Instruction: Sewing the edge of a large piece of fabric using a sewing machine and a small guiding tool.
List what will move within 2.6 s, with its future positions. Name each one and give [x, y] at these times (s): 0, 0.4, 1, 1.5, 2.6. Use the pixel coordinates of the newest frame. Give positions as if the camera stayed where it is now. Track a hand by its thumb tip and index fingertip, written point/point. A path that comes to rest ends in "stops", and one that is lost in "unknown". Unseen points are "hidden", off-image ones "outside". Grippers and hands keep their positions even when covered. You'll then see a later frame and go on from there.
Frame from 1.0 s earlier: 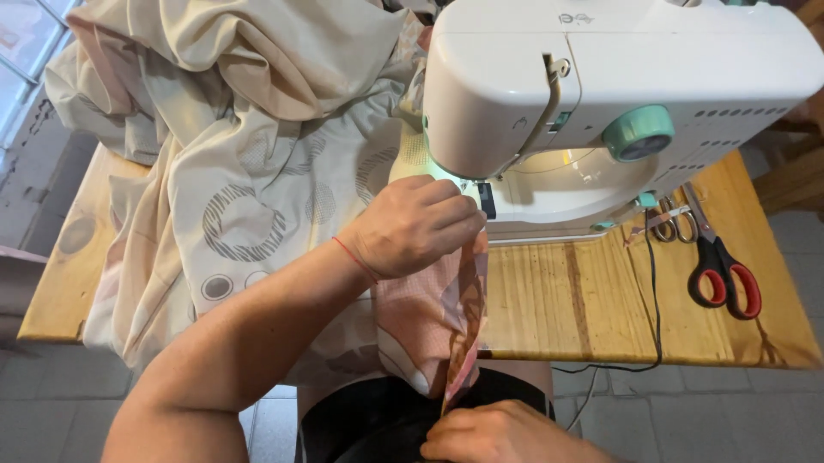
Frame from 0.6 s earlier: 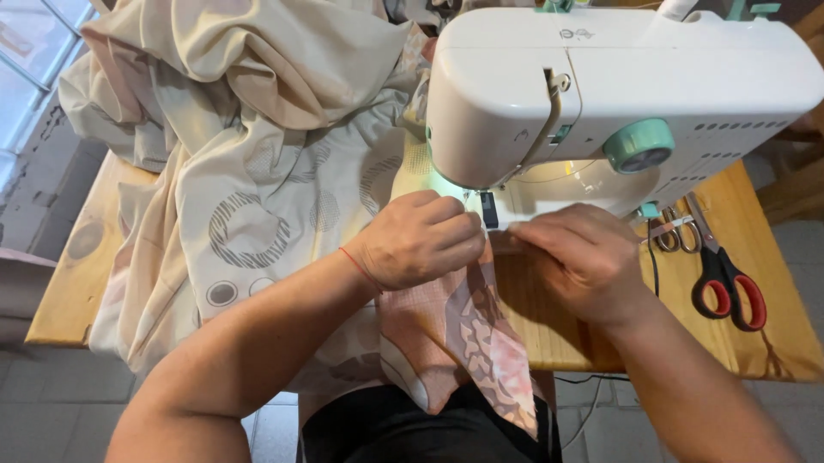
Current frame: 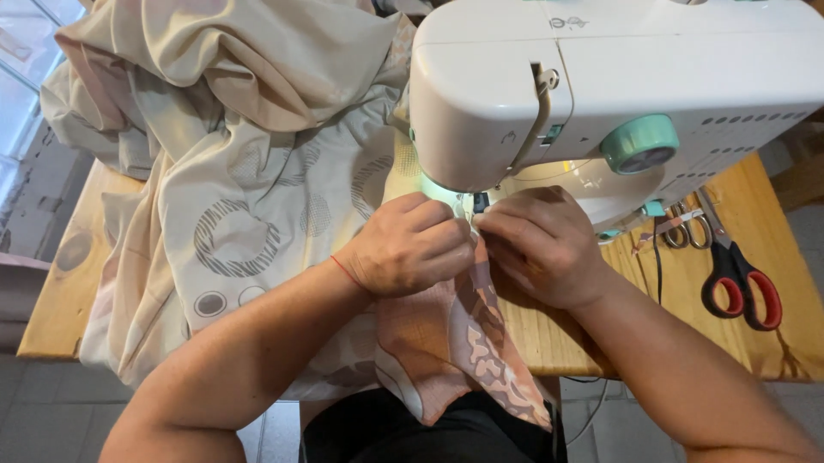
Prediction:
left hand: [474, 246]/[460, 247] [483, 269]/[470, 265] [490, 295]/[486, 279] [453, 271]/[461, 213] [455, 267]/[462, 204]
right hand: [483, 230]/[476, 218] [480, 236]/[479, 225] [486, 249]/[480, 241] stops

